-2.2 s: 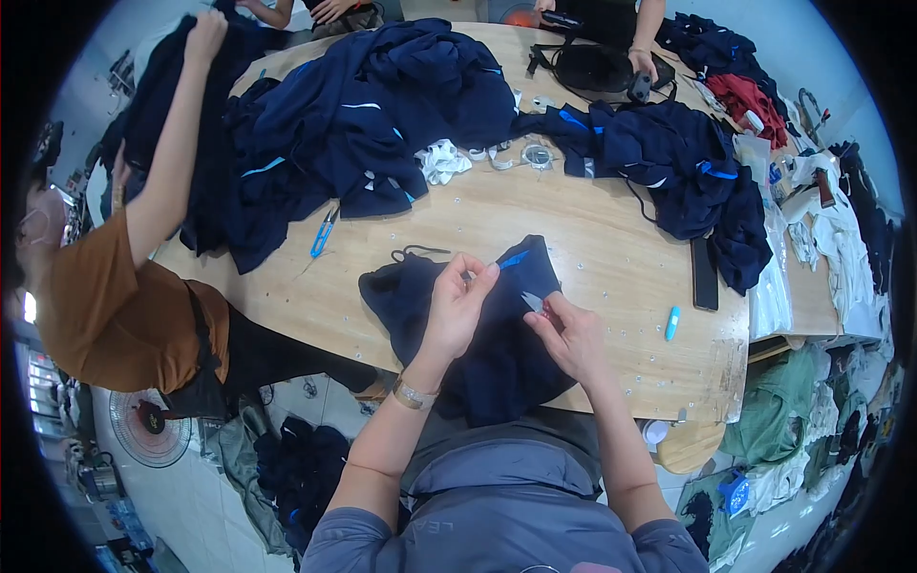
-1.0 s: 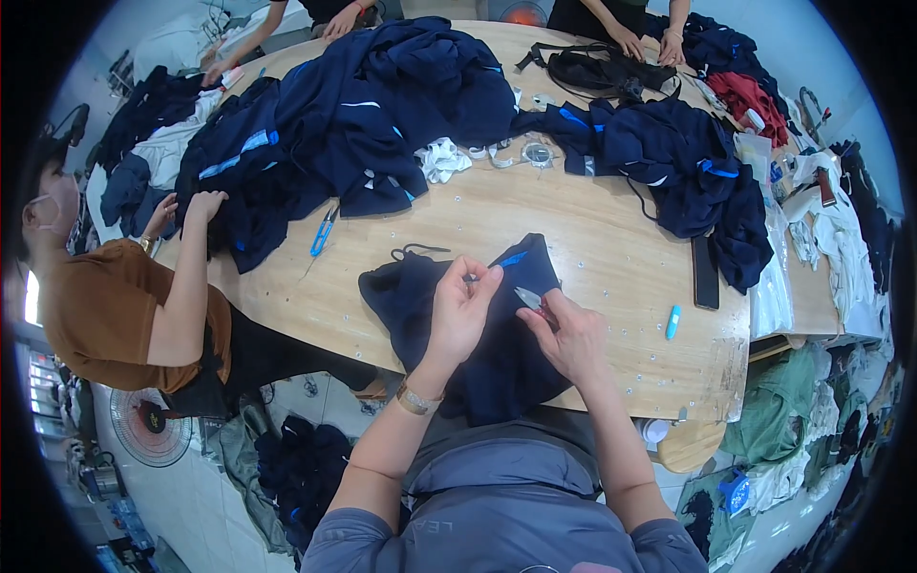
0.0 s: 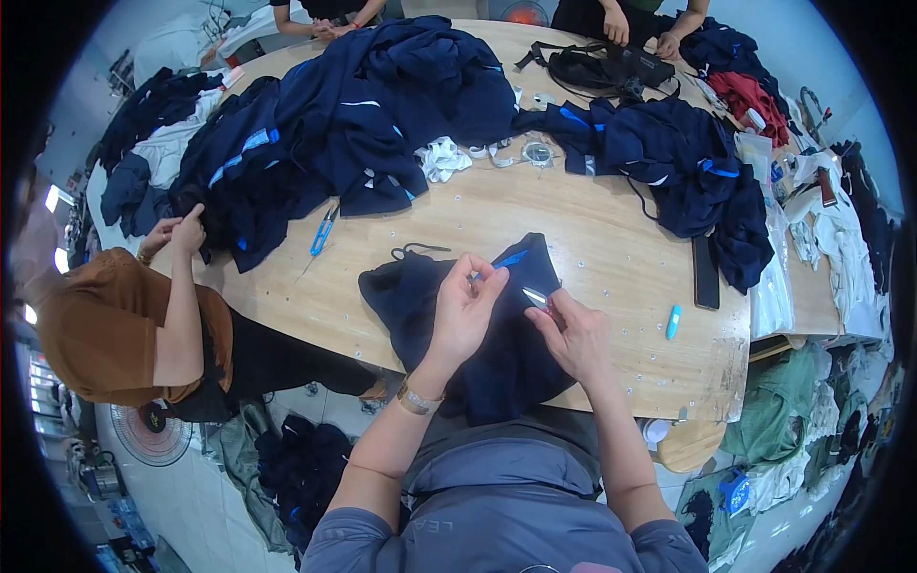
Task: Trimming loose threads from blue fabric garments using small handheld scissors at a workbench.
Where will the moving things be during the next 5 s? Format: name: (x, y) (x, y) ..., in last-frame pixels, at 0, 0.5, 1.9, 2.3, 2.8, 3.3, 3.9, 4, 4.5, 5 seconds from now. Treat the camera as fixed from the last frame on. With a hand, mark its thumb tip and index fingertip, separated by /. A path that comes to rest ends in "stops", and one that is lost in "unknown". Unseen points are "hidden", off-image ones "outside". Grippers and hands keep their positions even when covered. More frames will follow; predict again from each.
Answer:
red-handled thread snips: (545, 304) (543, 309) (553, 307) (560, 261) (520, 347) (568, 320) (567, 339) (577, 330) (550, 320) (538, 322)
left hand: (502, 269)/(492, 280) (510, 274)/(499, 283) (513, 275)/(503, 285) (515, 280)/(507, 287) (514, 290)/(525, 294) (497, 288)/(507, 280) (489, 293)/(506, 290) (498, 298)/(509, 290) (509, 313)/(515, 293) (514, 318)/(518, 297)
right hand: (527, 313)/(556, 317) (525, 319)/(557, 318) (535, 314)/(560, 316) (532, 299)/(544, 278) (531, 333)/(533, 328) (545, 323)/(559, 316) (545, 337)/(562, 330) (549, 330)/(567, 327) (535, 330)/(556, 328) (525, 334)/(551, 330)

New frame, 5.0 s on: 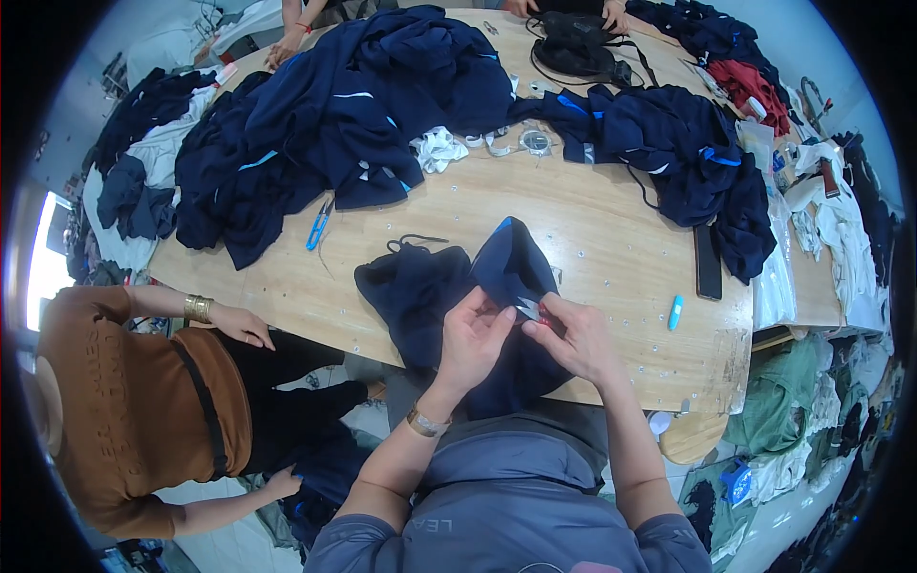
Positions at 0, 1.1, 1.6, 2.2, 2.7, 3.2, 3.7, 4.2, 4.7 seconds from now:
red-handled thread snips: (537, 314) (540, 310) (545, 307) (544, 304) (540, 305) (548, 300) (546, 217) (534, 314) (487, 397)
left hand: (512, 310)/(516, 289) (489, 296)/(501, 279) (484, 293)/(494, 274) (492, 293)/(497, 277) (482, 287)/(493, 275) (482, 288)/(496, 273) (467, 308)/(444, 301) (463, 273)/(503, 283) (514, 332)/(490, 330)
right hand: (524, 327)/(550, 322) (528, 318)/(553, 317) (531, 317)/(553, 318) (530, 314)/(553, 317) (526, 315)/(549, 313) (529, 308)/(552, 307) (518, 233)/(547, 228) (517, 300)/(529, 289) (501, 390)/(494, 384)

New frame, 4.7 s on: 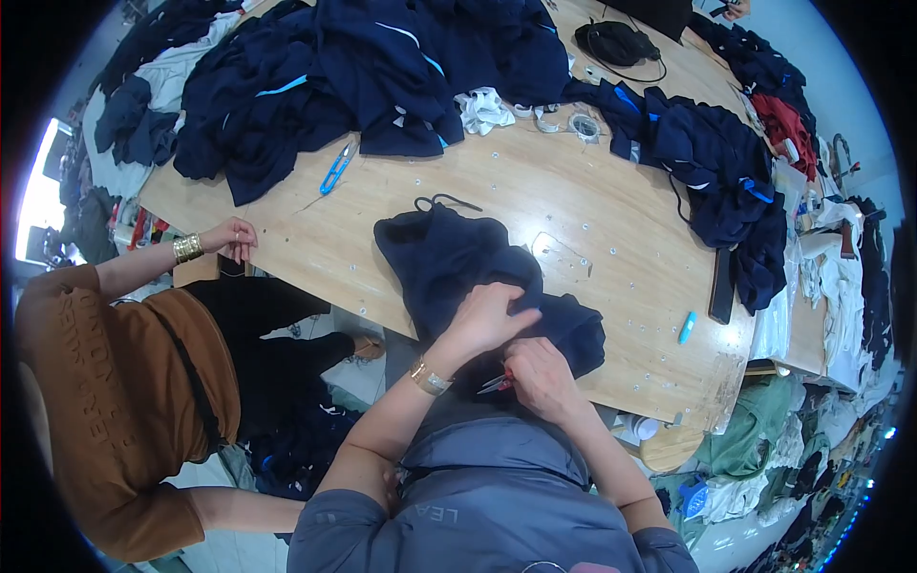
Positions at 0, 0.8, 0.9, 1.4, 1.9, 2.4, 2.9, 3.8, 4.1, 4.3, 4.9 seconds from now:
navy shorts with blue trim and drawstring: (483, 294) (499, 302) (505, 296) (516, 300) (542, 219) (535, 249) (529, 248) (531, 257) (527, 263) (523, 262) (538, 265)
red-handled thread snips: (502, 381) (647, 324) (670, 323) (694, 293) (748, 325) (664, 313) (609, 282) (606, 255) (623, 239) (637, 241) (677, 323)
left hand: (536, 317)/(510, 310) (499, 274)/(508, 272) (495, 279)/(499, 273) (453, 231)/(434, 223) (398, 201)/(388, 198) (453, 264)/(430, 238) (493, 215)/(484, 209) (525, 182)/(532, 186) (546, 247)/(529, 202) (533, 276)/(519, 250) (479, 243)/(466, 220)
right hand: (515, 375)/(513, 369) (611, 318)/(628, 329) (638, 309)/(652, 323) (668, 275)/(679, 287) (745, 305)/(743, 310) (644, 297)/(650, 312) (585, 276)/(601, 294) (564, 247)/(594, 246) (572, 242)/(596, 248) (595, 238)/(612, 247) (656, 307)/(662, 315)

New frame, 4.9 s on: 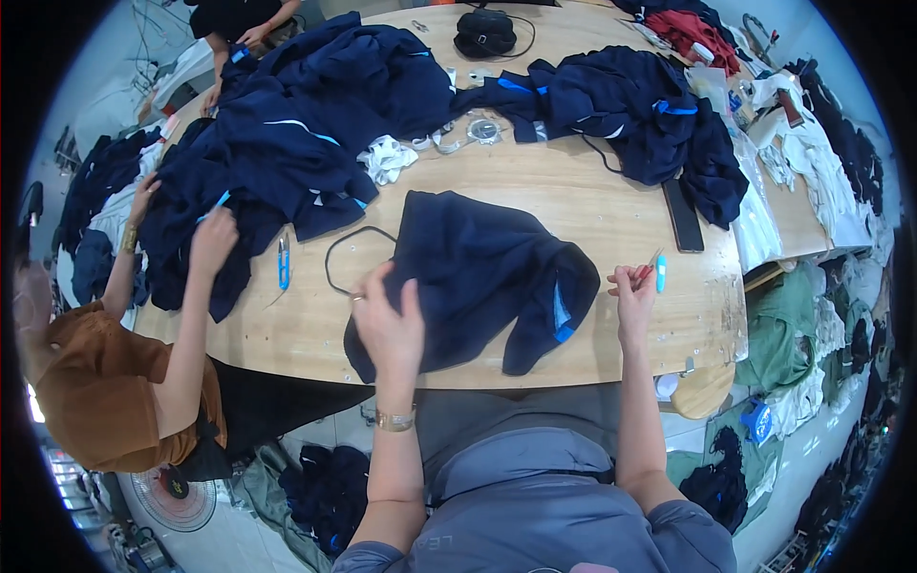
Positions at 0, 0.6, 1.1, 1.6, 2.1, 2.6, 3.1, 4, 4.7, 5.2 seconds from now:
navy shorts with blue trim and drawstring: (471, 281) (459, 284) (443, 272) (438, 293) stops
red-handled thread snips: (646, 271) (654, 266) (588, 219) (571, 251) (567, 270) (566, 275) (549, 304) (514, 293) (526, 281) (633, 248)
left hand: (409, 284)/(388, 269) (516, 251)/(516, 234) (514, 290)/(477, 228) (432, 293)/(433, 282) (505, 321)/(490, 274) (471, 292)/(465, 282) (465, 290)/(455, 280) (452, 279)/(453, 271) (454, 277)/(453, 269) (484, 299)/(470, 292)
right hand: (618, 265)/(628, 269) (633, 275)/(646, 254) (573, 228)/(578, 217) (539, 267)/(548, 259) (524, 295)/(565, 298) (536, 267)/(551, 270) (520, 289)/(533, 292) (504, 305)/(532, 299) (502, 298)/(533, 290) (572, 261)/(609, 260)

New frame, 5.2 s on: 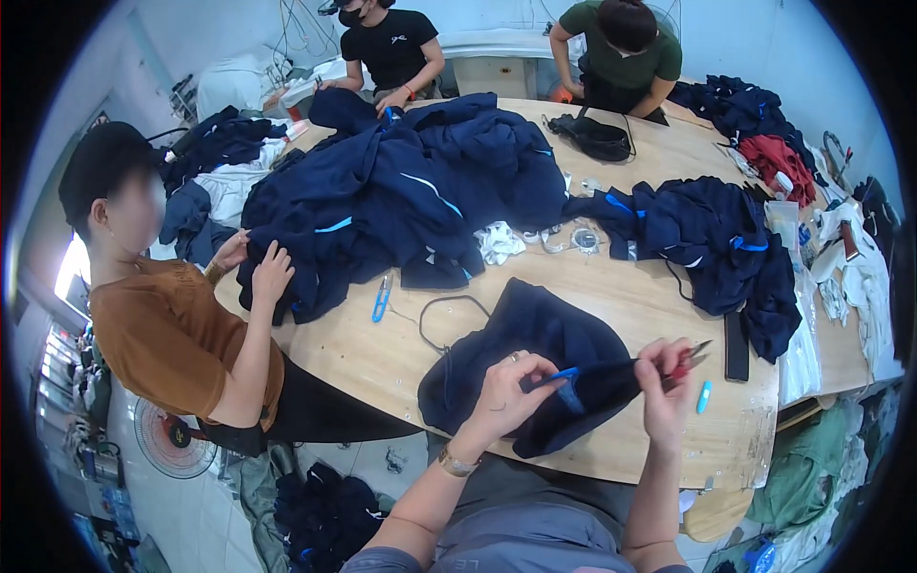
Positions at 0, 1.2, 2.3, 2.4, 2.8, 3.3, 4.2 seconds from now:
red-handled thread snips: (685, 362) (588, 427) (619, 442) (620, 437) (617, 416) (611, 406) (617, 405)
left hand: (559, 381)/(549, 373) (483, 409)/(481, 395) (518, 412)/(550, 414) (519, 412)/(550, 414) (536, 420)/(543, 411) (539, 424)/(540, 401) (542, 420)/(540, 397)
right hand: (637, 364)/(665, 370) (583, 421)/(591, 417) (586, 440)/(605, 444) (585, 438)/(604, 440) (573, 430)/(598, 426) (570, 421)/(594, 421) (576, 426)/(599, 423)

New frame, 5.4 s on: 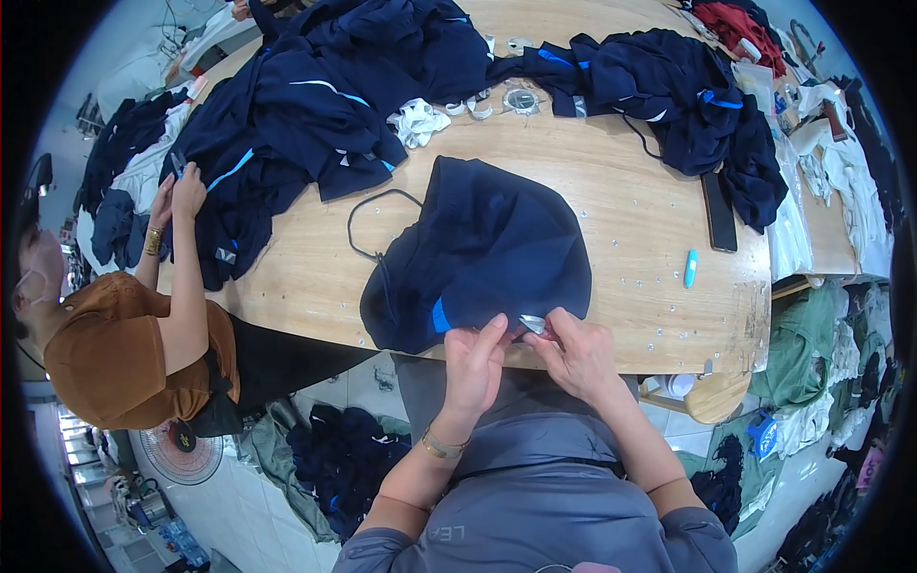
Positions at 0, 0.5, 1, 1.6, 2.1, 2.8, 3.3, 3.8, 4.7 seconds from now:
red-handled thread snips: (542, 328) (548, 325) (542, 327) (572, 326) (607, 292) (620, 251) (612, 254) (611, 255) (598, 205)
left hand: (495, 317)/(499, 293) (513, 326)/(495, 295) (519, 333)/(497, 300) (515, 326)/(497, 292) (540, 334)/(525, 303) unknown
right hand: (526, 338)/(553, 336) (535, 334)/(557, 334) (529, 336)/(557, 333) (535, 330)/(551, 311) (581, 288)/(579, 293) (612, 242)/(611, 254) (604, 242)/(606, 253) (605, 246)/(604, 254) (576, 202)/(576, 216)

